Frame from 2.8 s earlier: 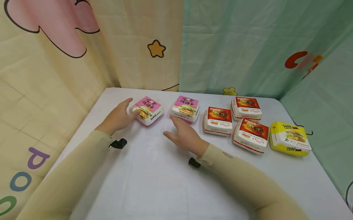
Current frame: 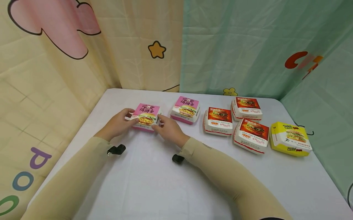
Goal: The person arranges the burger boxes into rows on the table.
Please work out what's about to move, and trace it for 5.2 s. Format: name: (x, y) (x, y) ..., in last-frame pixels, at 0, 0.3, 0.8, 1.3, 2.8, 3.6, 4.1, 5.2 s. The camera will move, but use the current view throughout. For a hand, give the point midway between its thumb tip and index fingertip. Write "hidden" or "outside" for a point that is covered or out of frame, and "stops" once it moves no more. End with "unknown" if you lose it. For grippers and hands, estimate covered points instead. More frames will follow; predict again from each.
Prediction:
pink burger box: (146, 116) (146, 119) (146, 124) (147, 126) (145, 130) stops
left hand: (136, 115) (136, 118) (136, 124) (136, 124) (136, 128) stops
right hand: (153, 121) (153, 122) (153, 125) (155, 127) (153, 130) stops

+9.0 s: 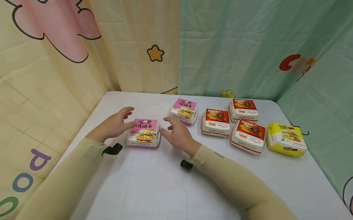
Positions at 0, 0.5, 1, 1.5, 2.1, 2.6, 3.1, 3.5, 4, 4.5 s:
pink burger box: (184, 111) (184, 111) (184, 111) (183, 111) (184, 111) (183, 111) (184, 111) (183, 110) (181, 107) (176, 106)
left hand: (134, 116) (148, 107) (165, 105) unknown
right hand: (160, 124) (174, 113) (181, 109) (184, 109) (186, 110) (187, 111) (189, 113) (189, 110) (187, 108) (183, 107)

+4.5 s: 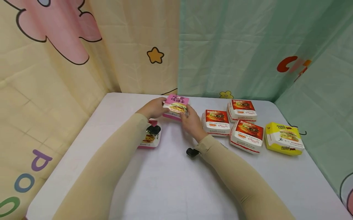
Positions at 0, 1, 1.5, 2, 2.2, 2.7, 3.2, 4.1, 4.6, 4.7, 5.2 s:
pink burger box: (176, 107) (164, 105) (157, 105) (154, 106) (153, 106) (152, 107) (151, 108) (149, 109) stops
left hand: (167, 105) (154, 103) (147, 104) (143, 106) (142, 106) (141, 107) (140, 108) (137, 109) stops
right hand: (182, 107) (172, 105) (166, 106) (162, 107) (161, 107) (159, 108) (159, 109) stops

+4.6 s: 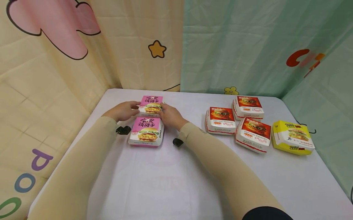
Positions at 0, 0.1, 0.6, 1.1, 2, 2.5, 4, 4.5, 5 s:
left hand: (139, 107) (139, 107) (139, 107) (138, 108) (138, 108) (138, 108) (138, 107) (135, 104) (148, 94)

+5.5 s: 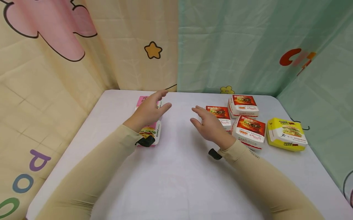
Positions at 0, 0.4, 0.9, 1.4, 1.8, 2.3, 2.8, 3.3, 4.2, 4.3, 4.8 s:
red and white burger box: (218, 119) (218, 119) (218, 119) (216, 119) (216, 119) (216, 119) (216, 118) (215, 119) (214, 119) (214, 119) (209, 118)
left hand: (168, 97) (184, 103) (198, 111) (205, 116) (210, 119) (212, 116) (211, 117) (211, 118) (210, 118) (209, 118) (204, 116)
right hand: (189, 115) (203, 116) (214, 116) (222, 117) (227, 115) (223, 117) (221, 119) (221, 120) (219, 120) (218, 120) (214, 119)

